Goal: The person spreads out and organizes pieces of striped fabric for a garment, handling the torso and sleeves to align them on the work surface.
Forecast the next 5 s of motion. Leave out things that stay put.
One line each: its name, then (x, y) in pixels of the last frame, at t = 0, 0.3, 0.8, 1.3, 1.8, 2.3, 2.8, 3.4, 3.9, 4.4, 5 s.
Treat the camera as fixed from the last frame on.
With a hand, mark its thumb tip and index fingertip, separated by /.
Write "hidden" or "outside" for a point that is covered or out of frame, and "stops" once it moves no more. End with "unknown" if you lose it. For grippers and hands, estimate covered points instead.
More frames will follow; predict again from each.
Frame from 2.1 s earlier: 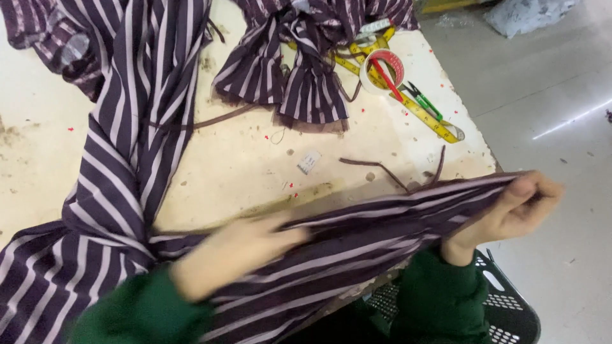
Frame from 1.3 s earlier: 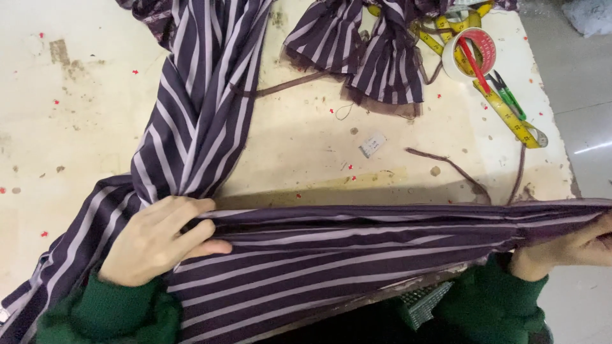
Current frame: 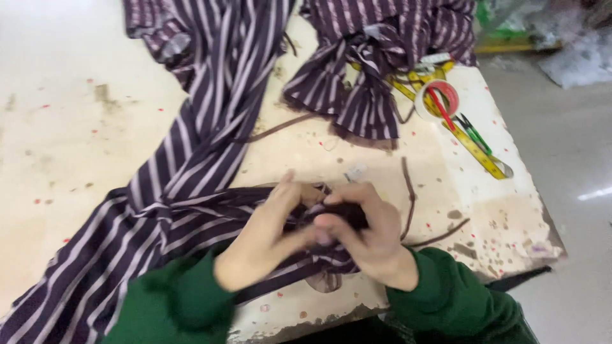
purple striped dress with ruffled cuffs: (182, 210) (151, 209) (155, 205) (151, 212) (148, 212) (149, 212) (150, 214) (151, 217) (156, 219) (170, 222) (177, 221)
left hand: (324, 245)/(322, 200) (222, 180)/(232, 173) (208, 188)/(216, 182) (198, 193)/(200, 188) (188, 198)/(190, 190) (197, 203)/(196, 197) (212, 200)/(216, 184) (203, 192)/(208, 187) (233, 198)/(234, 204) (244, 188)/(236, 186) (254, 207)/(246, 171)
right hand: (323, 219)/(335, 200) (364, 212)/(360, 207) (311, 230)/(297, 203) (340, 191)/(331, 194) (371, 236)/(370, 232) (428, 130)/(426, 111) (325, 233)/(327, 225) (322, 267)/(313, 244) (345, 210)/(362, 205) (341, 182)/(339, 177) (343, 217)/(333, 221)

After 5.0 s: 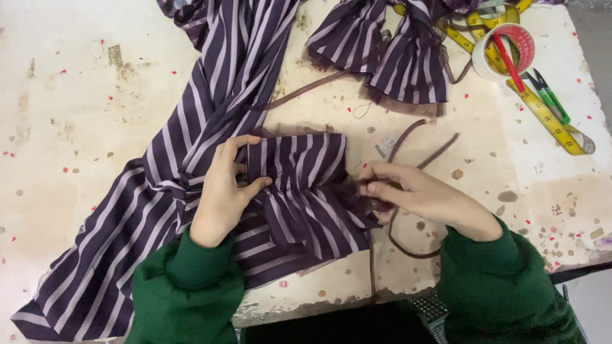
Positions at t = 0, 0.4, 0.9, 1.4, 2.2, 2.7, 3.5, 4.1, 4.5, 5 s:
purple striped dress with ruffled cuffs: (184, 189) (188, 189) (192, 185) (182, 188) (183, 189) (184, 182) (177, 184) (166, 190) (164, 190) (170, 189)
left hand: (267, 175)/(257, 136) (319, 187)/(322, 160) (349, 209)/(348, 173) (289, 227)/(286, 214) (279, 218)/(274, 223) (278, 219)/(274, 222) (281, 219)/(276, 207) (279, 219)/(278, 201) (278, 215)/(273, 203) (279, 206)/(267, 201)
right hand: (365, 189)/(354, 194) (347, 198)/(345, 195) (370, 184)/(357, 183) (465, 200)/(469, 217) (457, 180)/(455, 170) (456, 205)/(449, 198) (473, 198)/(471, 180) (511, 164)/(500, 160) (505, 167)/(497, 164) (515, 166)/(511, 167)

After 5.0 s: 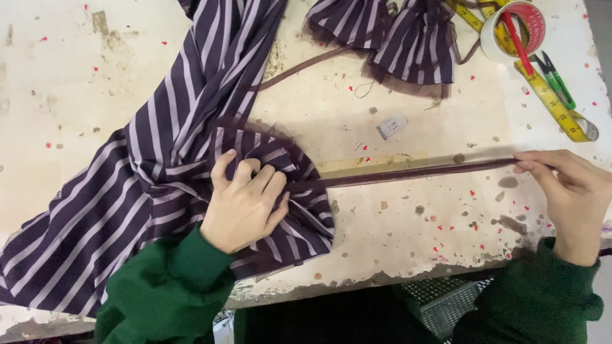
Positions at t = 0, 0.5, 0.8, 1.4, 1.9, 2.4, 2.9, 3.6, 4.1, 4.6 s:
purple striped dress with ruffled cuffs: (172, 174) (182, 180) (178, 183) (183, 188) (175, 188) (172, 185) (170, 188) (173, 187) (172, 187) (177, 187)
left hand: (285, 194)/(273, 187) (330, 228)/(320, 175) (260, 197)/(254, 215) (278, 209)/(269, 212) (286, 225)/(260, 238) (288, 230)/(261, 227) (293, 225)/(264, 222) (297, 241)/(289, 194) (274, 235)/(247, 195) (289, 229)/(269, 194)
right hand: (526, 156)/(522, 157) (540, 131)/(534, 119) (394, 173)/(386, 162) (336, 197)/(346, 200) (354, 180)/(355, 185) (333, 207)/(346, 198) (349, 202)/(345, 187) (346, 223)/(354, 210) (369, 207)/(380, 190) (372, 183)/(359, 178)

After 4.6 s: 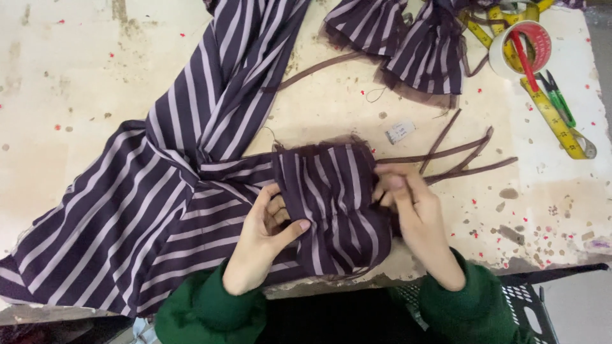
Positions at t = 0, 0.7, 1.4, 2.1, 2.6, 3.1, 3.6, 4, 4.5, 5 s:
left hand: (306, 221)/(287, 187) (357, 192)/(363, 184) (311, 201)/(304, 205) (327, 203)/(298, 200) (278, 236)/(289, 265) (314, 259)/(309, 263) (320, 199)/(299, 213) (305, 180)/(291, 178) (315, 204)/(283, 163) (279, 204)/(246, 191)
right hand: (393, 180)/(377, 176) (359, 215)/(369, 207) (380, 203)/(378, 209) (366, 200)/(393, 211) (523, 240)/(545, 249) (417, 236)/(405, 241) (364, 188)/(369, 151) (419, 151)/(419, 137) (380, 190)/(392, 172) (420, 189)/(440, 190)

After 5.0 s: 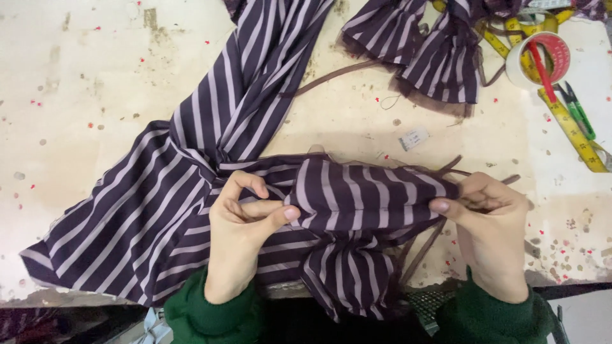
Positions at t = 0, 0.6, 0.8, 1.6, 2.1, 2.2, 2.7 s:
purple striped dress with ruffled cuffs: (218, 172) (220, 174) (221, 177) (225, 180) (229, 177) (227, 178) (221, 196)
left hand: (295, 211)/(264, 197) (311, 205)/(297, 198) (318, 199)/(317, 180) (264, 278)/(293, 318) (330, 258)/(316, 242) (351, 236)/(354, 201) (403, 260)/(395, 247)
right hand: (432, 202)/(452, 204) (412, 209)/(423, 197) (398, 194)/(400, 189) (424, 257)/(417, 265) (408, 252)/(404, 232) (417, 228)/(402, 196) (461, 259)/(453, 251)

